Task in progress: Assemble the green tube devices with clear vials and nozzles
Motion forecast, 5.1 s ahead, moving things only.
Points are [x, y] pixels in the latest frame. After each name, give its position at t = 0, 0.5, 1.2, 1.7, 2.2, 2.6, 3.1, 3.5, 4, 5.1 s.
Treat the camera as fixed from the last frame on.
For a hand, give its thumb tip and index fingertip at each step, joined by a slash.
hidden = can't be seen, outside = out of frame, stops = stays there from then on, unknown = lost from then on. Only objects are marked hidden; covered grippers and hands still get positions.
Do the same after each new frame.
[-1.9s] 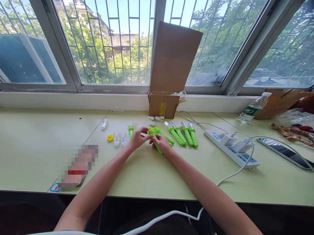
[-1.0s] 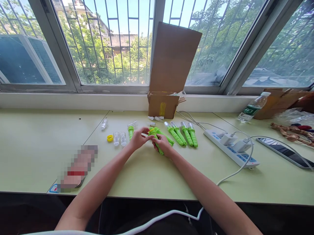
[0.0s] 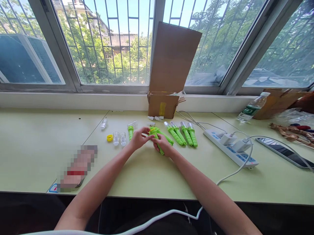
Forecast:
left hand: [154, 136]/[151, 132] [154, 137]/[151, 132] [153, 136]/[150, 131] [152, 135]/[150, 131] stops

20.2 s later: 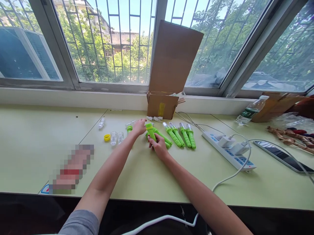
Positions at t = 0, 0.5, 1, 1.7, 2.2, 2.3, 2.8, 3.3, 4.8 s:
small white and red nozzle insert: hidden [152, 124] [150, 124] [137, 126] [138, 130] [141, 133] [141, 132] [140, 127] [140, 127]
clear plastic vial: [121, 138] [121, 138] [121, 138] [121, 138] [121, 138] [121, 138] [121, 138] [121, 138] [128, 122]
left hand: [147, 126]/[147, 122] [148, 130]/[151, 124] [148, 127]/[148, 127] [132, 120]/[134, 126] [136, 123]/[137, 130] [138, 124]/[139, 131] [139, 124]/[139, 125] [133, 124]/[133, 122] [122, 116]/[125, 120]

